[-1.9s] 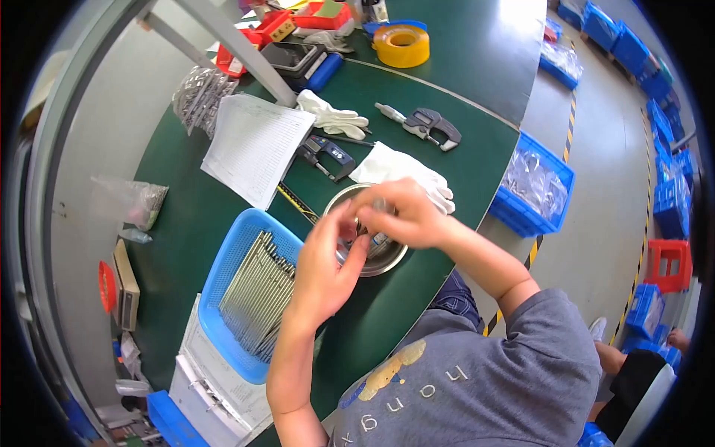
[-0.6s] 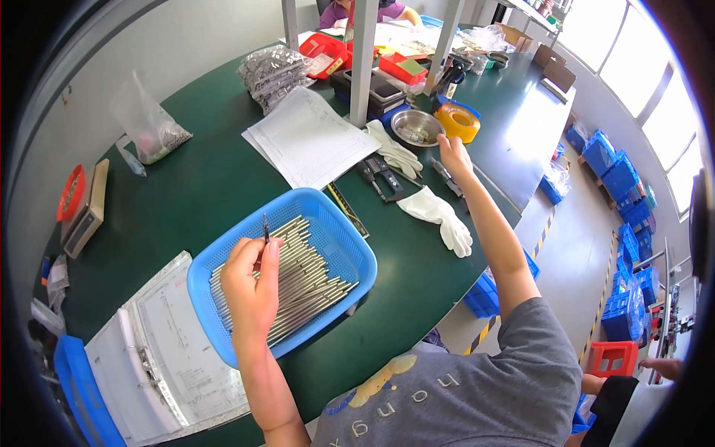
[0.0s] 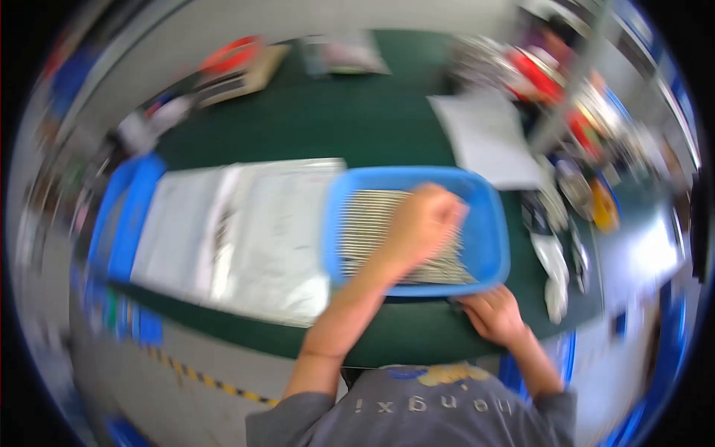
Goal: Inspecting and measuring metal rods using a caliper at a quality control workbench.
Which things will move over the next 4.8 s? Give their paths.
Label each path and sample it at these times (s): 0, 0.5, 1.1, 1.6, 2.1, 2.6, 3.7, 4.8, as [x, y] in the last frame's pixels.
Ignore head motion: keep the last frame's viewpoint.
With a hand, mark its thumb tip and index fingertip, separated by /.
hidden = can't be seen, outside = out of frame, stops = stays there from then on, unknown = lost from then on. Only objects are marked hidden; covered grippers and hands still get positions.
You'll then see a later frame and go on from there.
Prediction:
thin black plug gauge: [462, 177] [477, 168] [455, 188] [503, 208] hidden hidden hidden hidden
white fabric glove: [552, 272] [552, 272] [552, 272] [552, 272] [544, 260] [569, 262] [430, 149] [445, 172]
small clear plastic case: [457, 304] [494, 281] [533, 252] [528, 248] [525, 245] [522, 242] [531, 246] [531, 246]
left hand: [462, 211]/[449, 215] [472, 186]/[463, 189] [449, 200]/[442, 201] [436, 223]/[436, 205] [521, 265]/[541, 253] [512, 247]/[521, 234] [414, 135]/[417, 135] [439, 162]/[439, 156]
right hand: [467, 310]/[461, 299] [548, 244]/[550, 236] [538, 222]/[536, 205] [501, 220]/[498, 204] [534, 278]/[547, 264] [577, 279]/[580, 276] [436, 162]/[442, 159] [453, 176]/[458, 172]

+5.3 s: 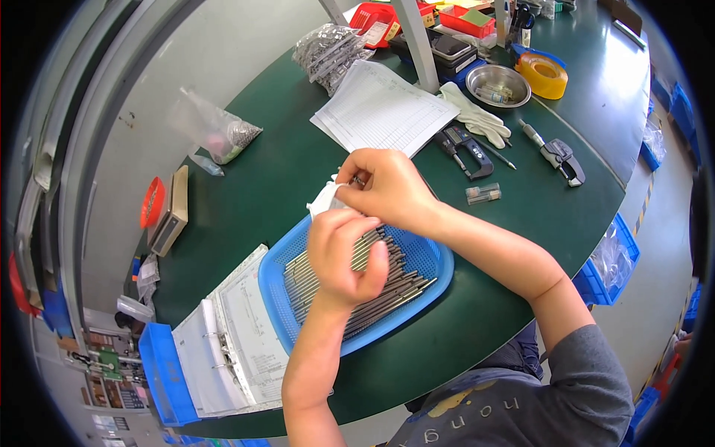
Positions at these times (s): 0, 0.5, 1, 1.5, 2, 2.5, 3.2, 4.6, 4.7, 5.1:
thin black plug gauge: [357, 181] [320, 207] [316, 220] [314, 248] [314, 252] [313, 266] [325, 237] [323, 274] [323, 280] [368, 133]
white fabric glove: [327, 200] [348, 187] [323, 193] [289, 205] [288, 217] [292, 223] [317, 223] [306, 240] [307, 242] hidden
left hand: [372, 238]/[361, 220] [332, 215]/[340, 199] [297, 202]/[316, 177] [255, 176]/[271, 149] [265, 191]/[283, 171] [266, 181]/[289, 151] [372, 187]/[338, 167] [282, 188]/[320, 176] [280, 191]/[319, 179] [352, 235]/[351, 229]
right hand: [344, 189]/[345, 181] [339, 228]/[342, 227] [340, 241]/[334, 236] [343, 264]/[343, 259] [340, 269]/[342, 263] [340, 283]/[338, 278] [344, 275]/[331, 258] [349, 287]/[339, 278] [349, 294]/[342, 286] [369, 181]/[379, 168]

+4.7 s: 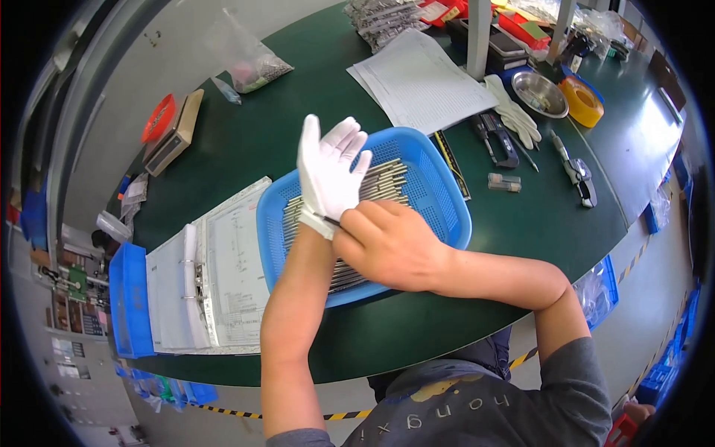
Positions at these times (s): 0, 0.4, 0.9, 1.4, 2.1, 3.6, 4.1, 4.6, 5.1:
thin black plug gauge: [332, 221] [420, 86] [420, 84] [404, 82] [362, 187] [385, 183] [394, 174] [432, 172] [436, 178]
bunch of metal rods: hidden hidden hidden [357, 194] [331, 209] [348, 202] [336, 208] [352, 204] [353, 209]
left hand: [307, 121]/[349, 121] [366, 187]/[365, 181] [356, 216]/[354, 192] [344, 207]/[346, 194] [346, 204]/[337, 204] [357, 198]/[348, 201] [376, 194]/[363, 192] [401, 197]/[380, 192] [400, 204]/[382, 197]
right hand: [356, 243]/[352, 231] [409, 131]/[421, 122] [418, 127]/[433, 124] [419, 123]/[418, 119] [386, 185]/[385, 179] [389, 185]/[410, 181] [404, 178]/[413, 165] [438, 169]/[446, 169] [439, 178]/[451, 174]

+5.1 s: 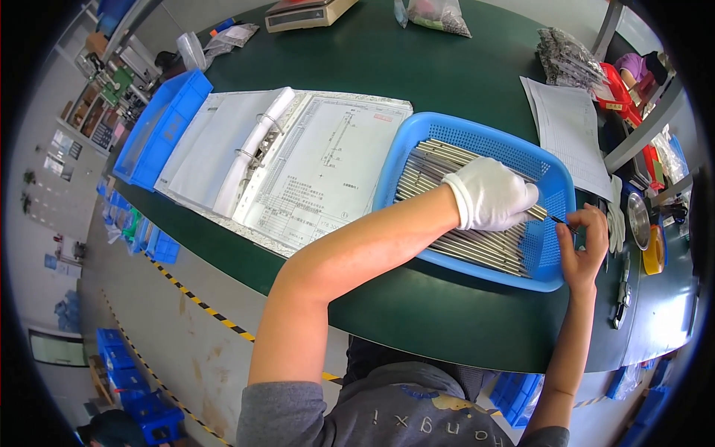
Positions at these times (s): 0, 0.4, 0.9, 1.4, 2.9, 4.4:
thin black plug gauge: [559, 220] [559, 226] [552, 243] [546, 250] [540, 239] [557, 200]
bunch of metal rods: [480, 190] [482, 191] [474, 195] [480, 205] [480, 202] [502, 191]
left hand: [519, 217]/[512, 200] [521, 220]/[514, 203] [506, 227]/[506, 213] [491, 220]/[503, 215] [494, 225]/[504, 212] [528, 206]/[518, 191]
right hand: [561, 221]/[571, 226] [568, 228]/[574, 234] [547, 246]/[563, 248] [540, 251]/[557, 257] [538, 249]/[555, 253] [570, 210]/[572, 208]

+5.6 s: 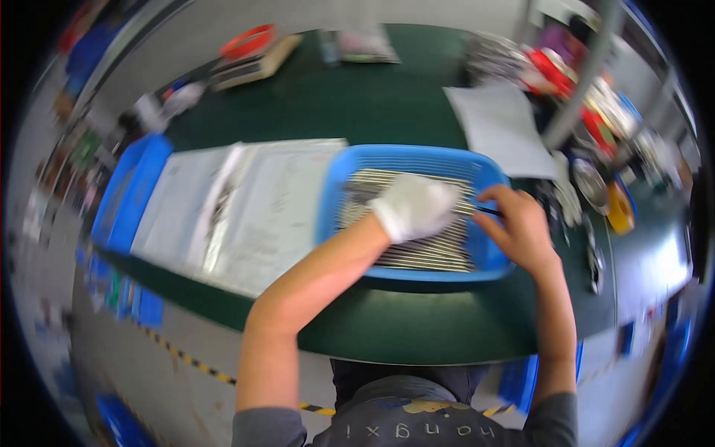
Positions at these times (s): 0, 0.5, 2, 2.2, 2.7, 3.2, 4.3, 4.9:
thin black plug gauge: [486, 209] [488, 227] [489, 224] [487, 220] [484, 227] [494, 233] [489, 261] [501, 303]
bunch of metal rods: [410, 200] [412, 210] [415, 212] [415, 212] [412, 215] [417, 215] [414, 244] [421, 266]
left hand: [449, 216]/[440, 207] [444, 222]/[438, 214] [437, 219]/[441, 210] [436, 218]/[440, 210] [435, 223]/[438, 214] [439, 229]/[442, 219] [442, 256]/[436, 251] [461, 292]/[450, 278]
right hand: [479, 217]/[488, 210] [480, 233]/[490, 218] [486, 226]/[496, 225] [486, 227]/[495, 225] [483, 229]/[494, 228] [483, 232]/[497, 236] [490, 266]/[503, 267] [497, 305]/[508, 311]

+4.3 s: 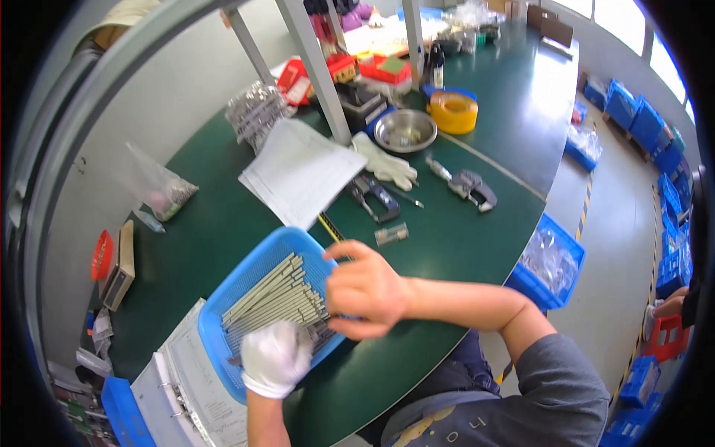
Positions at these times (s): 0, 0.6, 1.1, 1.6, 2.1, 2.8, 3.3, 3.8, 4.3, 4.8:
thin black plug gauge: [325, 320] [377, 328] [405, 351] [404, 352] [401, 358] [403, 354] [397, 352] [376, 360] [372, 357] [395, 356]
bunch of metal rods: [279, 346] [304, 351] [324, 359] [323, 359] [324, 364] [323, 362] [322, 361] [323, 363] [320, 360] [326, 364]
left hand: [309, 333]/[298, 336] [353, 339]/[332, 339] [363, 349]/[355, 351] [362, 346]/[350, 345] [363, 350]/[352, 351] [362, 349]/[353, 349] [357, 348]/[350, 354] [349, 352]/[338, 351] [346, 346]/[336, 349] [361, 351]/[353, 349]
right hand: [330, 322]/[343, 311] [373, 335]/[392, 326] [406, 350]/[413, 343] [399, 364]/[421, 344] [405, 366]/[428, 347] [403, 359]/[410, 346] [402, 360]/[415, 343] [384, 359]/[394, 344] [381, 357]/[402, 347] [401, 363]/[420, 349]

